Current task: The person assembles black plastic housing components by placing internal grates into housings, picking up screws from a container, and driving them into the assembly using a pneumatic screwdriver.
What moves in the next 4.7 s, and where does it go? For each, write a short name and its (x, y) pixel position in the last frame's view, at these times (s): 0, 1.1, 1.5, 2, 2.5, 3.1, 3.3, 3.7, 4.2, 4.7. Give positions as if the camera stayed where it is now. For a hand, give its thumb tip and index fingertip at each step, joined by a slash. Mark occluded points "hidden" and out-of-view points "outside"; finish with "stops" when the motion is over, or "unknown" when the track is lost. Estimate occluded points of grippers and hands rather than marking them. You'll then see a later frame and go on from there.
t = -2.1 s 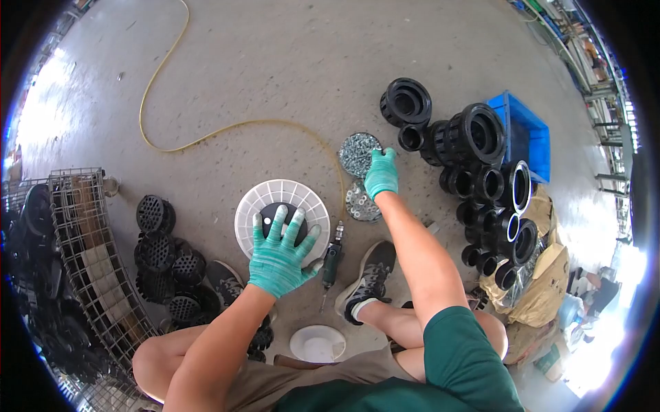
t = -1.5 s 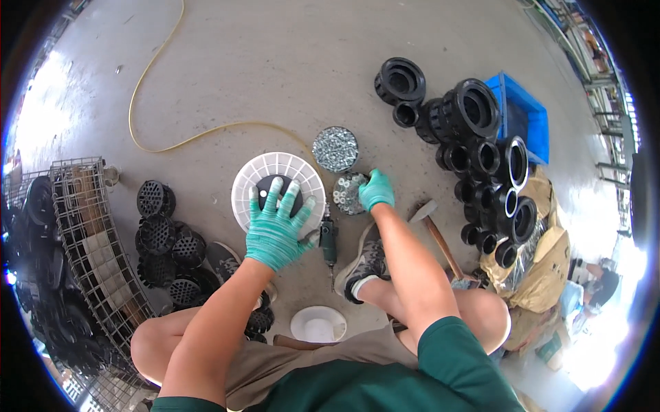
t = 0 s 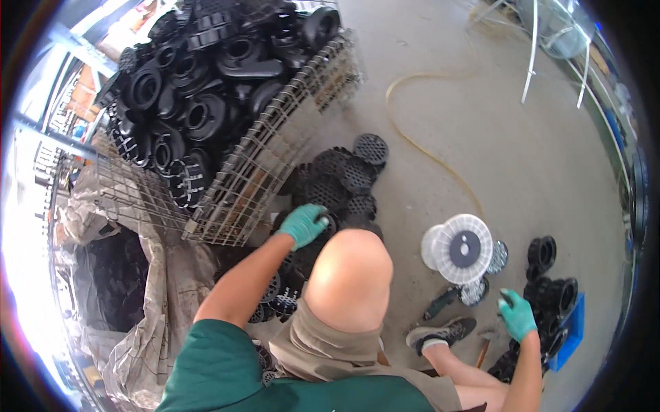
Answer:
black plastic housing: hidden (193, 110) (216, 96) (500, 263) (469, 257) (460, 258) (459, 258) (458, 258) (460, 257) (462, 266)
left hand: (326, 221)/(324, 210) (195, 91)/(182, 94) (151, 64)/(186, 52) (497, 219)/(502, 217) (482, 205)/(477, 219) (459, 235)/(462, 212) (456, 243)/(466, 223) (449, 244)/(463, 227) (448, 247)/(463, 228) (481, 193)/(479, 167)
right hand: (502, 304)/(503, 293) (516, 307)/(517, 296) (522, 291)/(530, 270) (461, 295)/(498, 267) (429, 284)/(437, 272) (436, 285)/(441, 274) (446, 292)/(436, 285) (469, 292)/(472, 288) (466, 290)/(472, 282) (506, 286)/(507, 276)

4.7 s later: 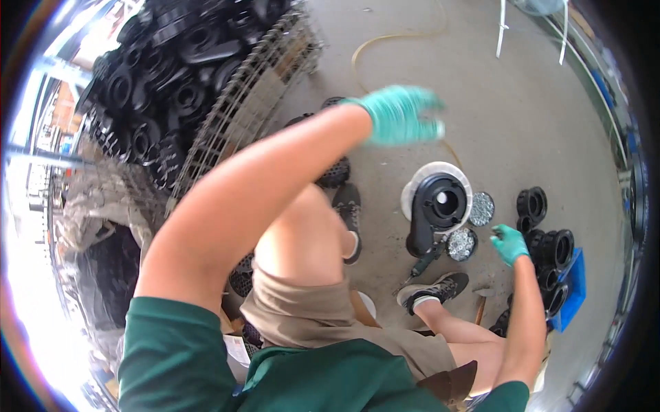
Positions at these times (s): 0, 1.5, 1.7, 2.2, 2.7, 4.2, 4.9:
round black perforated grate: hidden (458, 142) (468, 197) (456, 197) (451, 201) stops
left hand: (442, 133)/(439, 109) (428, 104)/(429, 100) (450, 190)/(441, 152) (435, 177)/(438, 178) (427, 184)/(431, 183) (411, 217)/(419, 178) (410, 215)/(418, 177)
right hand: (493, 239)/(494, 228) (486, 211)/(486, 178) (482, 210)/(478, 191) (470, 195)/(468, 189) (467, 202)/(465, 197) (465, 208)/(463, 205) (465, 209)/(465, 205)

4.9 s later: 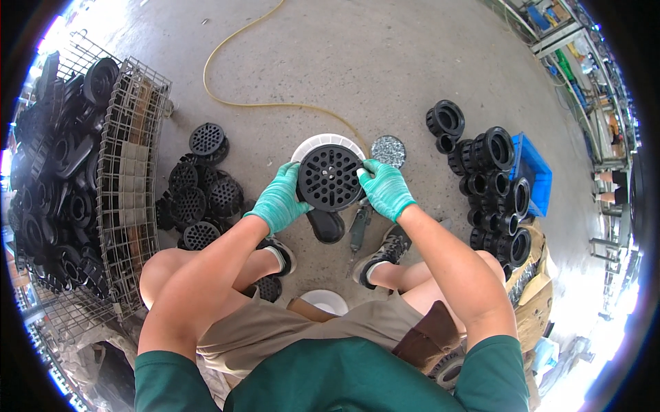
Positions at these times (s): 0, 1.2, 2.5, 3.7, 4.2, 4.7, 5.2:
left hand: (311, 205)/(300, 164) (308, 177)/(328, 148) (321, 195)/(335, 164) (326, 194)/(344, 160) (327, 193)/(345, 160) (331, 183)/(342, 155) (374, 177)/(400, 200)
right hand: (359, 171)/(361, 165) (395, 169)/(396, 158) (403, 163)/(402, 153) (386, 204)/(389, 202) (380, 207)/(387, 204) (392, 193)/(393, 197) (394, 225)/(390, 214)

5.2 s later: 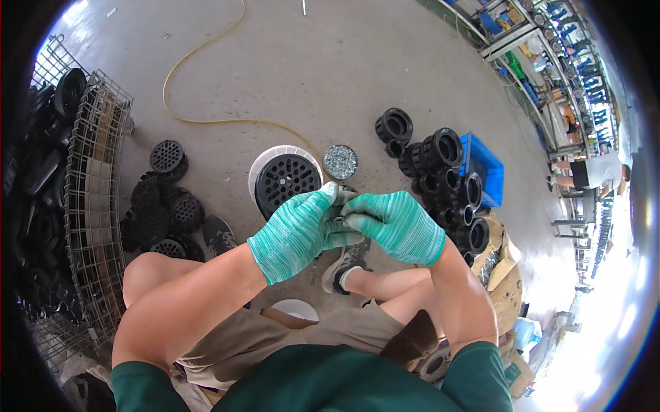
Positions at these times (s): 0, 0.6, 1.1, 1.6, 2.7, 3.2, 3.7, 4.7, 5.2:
silver screw with washer: hidden hidden hidden hidden (306, 192) (307, 195) (310, 197) (262, 156) (290, 190)
left hand: (332, 178)/(357, 198) (294, 168)/(305, 149) (268, 147)/(275, 146) (291, 171)/(305, 169) (298, 189)/(302, 191) (300, 192)/(304, 195) (302, 195)/(306, 195) (253, 154)/(263, 163) (285, 187)/(297, 190)
right hand: (354, 221)/(349, 212) (351, 205)/(351, 201) (333, 213)/(339, 211) (352, 190)/(354, 190) (350, 196)/(335, 185) (337, 197)/(329, 196) (322, 200)/(316, 193) (345, 187)/(332, 186) (320, 225)/(305, 213)

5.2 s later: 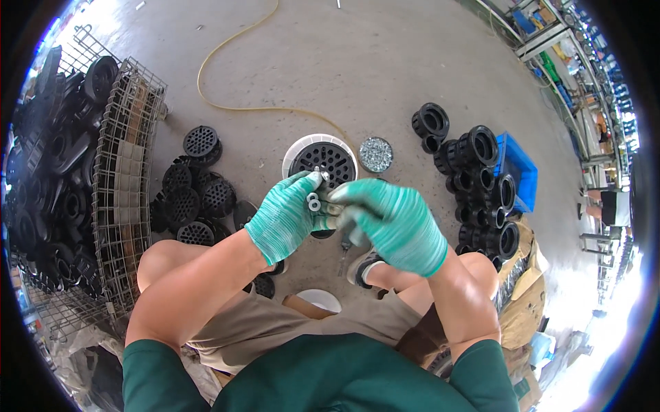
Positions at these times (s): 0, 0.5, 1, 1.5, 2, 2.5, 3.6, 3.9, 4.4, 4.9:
green pneumatic screwdriver: (348, 233) (348, 233) (352, 231) (416, 152) (462, 119) (456, 107) (422, 103) (404, 104) (380, 107) (339, 110)
silver screw with washer: (324, 176) (319, 171) (292, 151) (309, 149) (327, 173) (318, 161) (322, 144) (325, 147) (325, 151) hidden
left hand: (319, 173)/(331, 176) (313, 172)/(322, 176) (283, 144)/(293, 155) (301, 148)/(307, 153) (322, 167)/(327, 178) (315, 155)/(317, 166) (317, 150)/(317, 141) (323, 151)/(318, 143) (320, 157)/(316, 148) (328, 163)/(318, 148)
right hand: (352, 211)/(338, 198) (388, 172)/(383, 165) (343, 238)/(360, 237) (409, 159)/(404, 157) (459, 97)/(452, 82) (442, 90)/(443, 81) (413, 92)/(420, 87) (381, 98)/(391, 87) (345, 117)/(348, 98) (314, 128)/(316, 111)

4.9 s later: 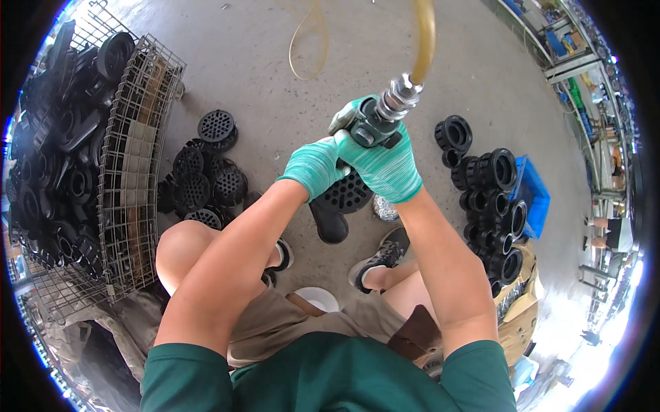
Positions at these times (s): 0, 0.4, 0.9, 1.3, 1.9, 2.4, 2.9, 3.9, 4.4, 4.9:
green pneumatic screwdriver: (369, 128) (374, 124) (375, 125) (399, 108) (419, 163) (415, 158) (407, 155) (392, 158) (393, 155) (387, 158)
silver screw with washer: hidden hidden hidden hidden (345, 175) (359, 173) (376, 175) (370, 169) (366, 167) (365, 173)
left hand: (345, 169)/(336, 151) (344, 170)/(337, 154) (343, 170)/(339, 153) (326, 149)/(328, 139) (347, 169)/(365, 146) (356, 167)/(366, 156) (366, 171)/(373, 159) (365, 169)/(367, 158) (361, 168)/(361, 158) (365, 176)/(367, 162)
right hand: (339, 140)/(343, 121) (340, 136)/(341, 119) (341, 135)/(343, 118) (358, 118)/(365, 87) (390, 181)/(392, 157) (394, 176)/(432, 114) (383, 186)/(382, 160) (369, 180)/(373, 175) (366, 179)/(374, 170) (367, 191)/(372, 174)

